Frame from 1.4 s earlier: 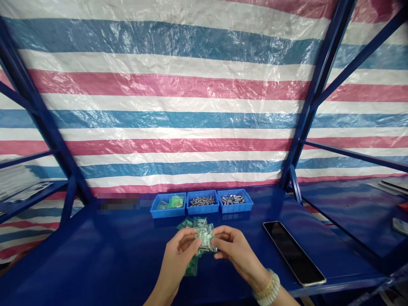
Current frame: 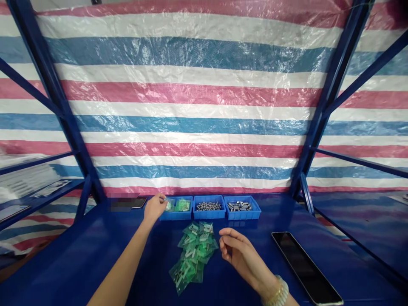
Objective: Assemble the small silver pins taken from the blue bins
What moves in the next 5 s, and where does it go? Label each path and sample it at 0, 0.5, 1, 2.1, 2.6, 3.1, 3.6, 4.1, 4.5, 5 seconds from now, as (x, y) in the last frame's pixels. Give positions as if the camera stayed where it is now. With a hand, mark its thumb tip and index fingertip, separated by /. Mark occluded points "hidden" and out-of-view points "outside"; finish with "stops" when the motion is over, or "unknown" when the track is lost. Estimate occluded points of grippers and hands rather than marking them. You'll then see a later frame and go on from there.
small green bag of pins: hidden hidden (208, 227) (211, 249) (213, 254) (211, 248) (170, 205) hidden hidden hidden
small green bag of pins: hidden hidden hidden hidden hidden hidden (194, 230) (197, 229) (194, 219) (213, 245)
left hand: (168, 197)/(166, 196) (183, 206)/(186, 202) (203, 224)/(206, 227) (209, 248)/(206, 244) (201, 264)/(209, 268) (207, 242)/(206, 245) (170, 196)/(167, 194) (196, 230)/(195, 225) (190, 218)/(195, 220) (209, 242)/(207, 233)
right hand: (224, 237)/(221, 234) (222, 235)/(222, 236) (224, 241)/(219, 235) (215, 249)/(215, 240) (227, 259)/(218, 264) (218, 244)/(220, 232) (220, 239)/(218, 238) (219, 240)/(217, 241) (221, 238)/(218, 235) (217, 240)/(216, 244)

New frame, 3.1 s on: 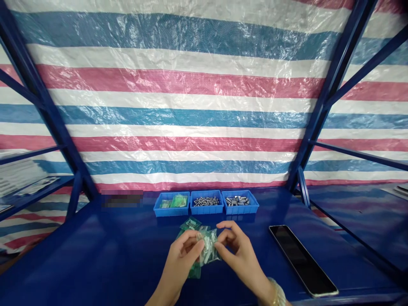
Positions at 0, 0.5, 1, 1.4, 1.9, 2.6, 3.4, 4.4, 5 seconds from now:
small green bag of pins: (208, 246) (166, 202) hidden hidden hidden hidden hidden hidden hidden
small green bag of pins: hidden (191, 228) (194, 226) (191, 216) (210, 246) (216, 251) (194, 227) hidden hidden
small green bag of pins: hidden hidden hidden hidden hidden hidden hidden (184, 233) (204, 245)
left hand: (204, 240)/(203, 242) (165, 193)/(163, 191) (193, 226)/(192, 221) (187, 215)/(192, 216) (206, 239)/(205, 230) (196, 259)/(206, 263) (186, 218)/(186, 221) (186, 235)/(182, 232) (206, 239)/(200, 246)
right hand: (215, 242)/(217, 229) (218, 237)/(216, 235) (217, 237)/(215, 238) (218, 235)/(216, 232) (214, 237)/(214, 241) (231, 250)/(226, 259) (214, 242)/(212, 224) (208, 245)/(208, 243) (210, 243)/(210, 245)

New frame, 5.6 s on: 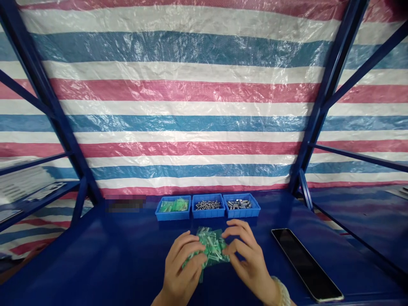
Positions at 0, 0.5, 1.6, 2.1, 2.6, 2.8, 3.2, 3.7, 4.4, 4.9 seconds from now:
small green bag of pins: (214, 248) (213, 252) (165, 206) hidden hidden hidden hidden hidden hidden hidden
small green bag of pins: (202, 235) (202, 235) (202, 235) (203, 232) (213, 238) (219, 247) (216, 244) (219, 254) (172, 204) (167, 205)
left hand: (197, 252)/(207, 261) (196, 255)/(205, 263) (164, 201)/(162, 198) (206, 235)/(201, 230) (215, 240)/(207, 246) (215, 244)/(212, 250) (209, 246)/(208, 251) (204, 258)/(212, 264) (170, 203)/(168, 202) (166, 206)/(169, 199)
right hand: (229, 245)/(225, 257) (231, 249)/(224, 261) (222, 228)/(220, 230) (216, 244)/(207, 234) (221, 237)/(218, 232) (223, 242)/(219, 235) (220, 248)/(223, 246) (234, 256)/(227, 262) (226, 237)/(224, 233) (223, 238)/(221, 238)

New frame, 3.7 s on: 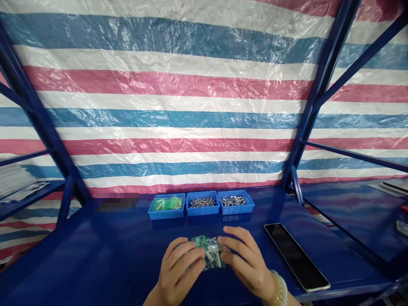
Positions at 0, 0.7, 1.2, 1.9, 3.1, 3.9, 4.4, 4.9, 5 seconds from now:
small green bag of pins: (212, 253) (165, 203) (160, 205) hidden hidden hidden hidden hidden hidden
small green bag of pins: hidden (200, 246) (200, 246) (205, 232) (208, 244) (161, 205) (159, 206) hidden hidden
left hand: (197, 258)/(206, 264) (163, 202)/(161, 201) (159, 206)/(163, 198) (203, 235)/(205, 228) (199, 247)/(200, 252) (159, 197)/(156, 194) (162, 204)/(161, 198) (175, 221)/(167, 202) (174, 218)/(167, 201)
right hand: (228, 254)/(221, 261) (220, 235)/(219, 231) (217, 236)/(215, 237) (215, 239)/(215, 228) (220, 246)/(215, 246) (213, 247)/(207, 253) stops

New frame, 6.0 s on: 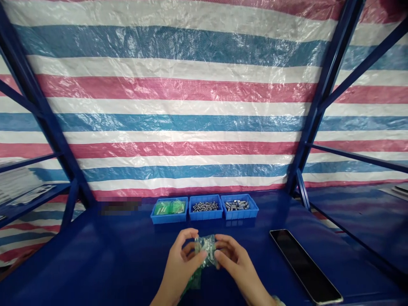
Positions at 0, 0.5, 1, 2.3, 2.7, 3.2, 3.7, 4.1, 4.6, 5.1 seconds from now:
small green bag of pins: (207, 250) (215, 256) (217, 263) (178, 187) (176, 203) hidden hidden hidden hidden hidden
small green bag of pins: (200, 258) (200, 258) (200, 258) (200, 258) (200, 258) (205, 254) (213, 257) (210, 253) (218, 260) (188, 219)
left hand: (203, 250)/(195, 235) (204, 258)/(207, 262) (202, 266)/(209, 272) (178, 188)/(176, 184) (183, 195)/(182, 191) (201, 260)/(200, 252) (210, 253)/(206, 247) (205, 256)/(205, 259) (202, 262)/(209, 271) (186, 219)/(186, 218)
right hand: (216, 251)/(215, 242) (224, 253)/(226, 261) (233, 266)/(225, 275) (229, 239)/(227, 243) (230, 240)/(229, 245) (223, 247)/(222, 249) (216, 252)/(215, 251) (219, 254)/(221, 257) (232, 257)/(225, 264) (220, 246)/(218, 248)

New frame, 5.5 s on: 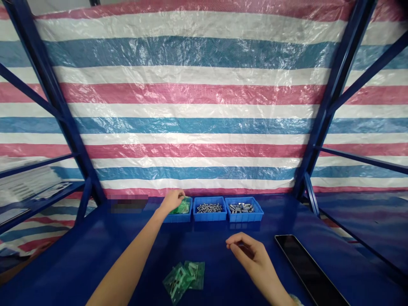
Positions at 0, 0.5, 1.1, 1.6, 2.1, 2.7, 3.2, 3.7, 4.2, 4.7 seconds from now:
small green bag of pins: (196, 275) (196, 275) (196, 275) (196, 275) (196, 275) (197, 274) (216, 253) (216, 255) (207, 267) (191, 233)
left hand: (188, 193)/(187, 190) (187, 193)/(186, 190) (187, 195)/(187, 191) (190, 199)/(190, 194) (182, 222)/(186, 191) (196, 295)/(200, 266) (217, 265)/(210, 233) (209, 259)/(207, 260) (190, 273)/(196, 279) (183, 229)/(182, 234)
right hand: (229, 242)/(226, 247) (232, 240)/(228, 245) (231, 241)/(229, 246) (229, 246)/(226, 249) (226, 247)/(224, 252) (221, 261)/(214, 258) (222, 249)/(223, 255) (223, 258)/(222, 249) (224, 264)/(219, 278) (226, 252)/(223, 250)

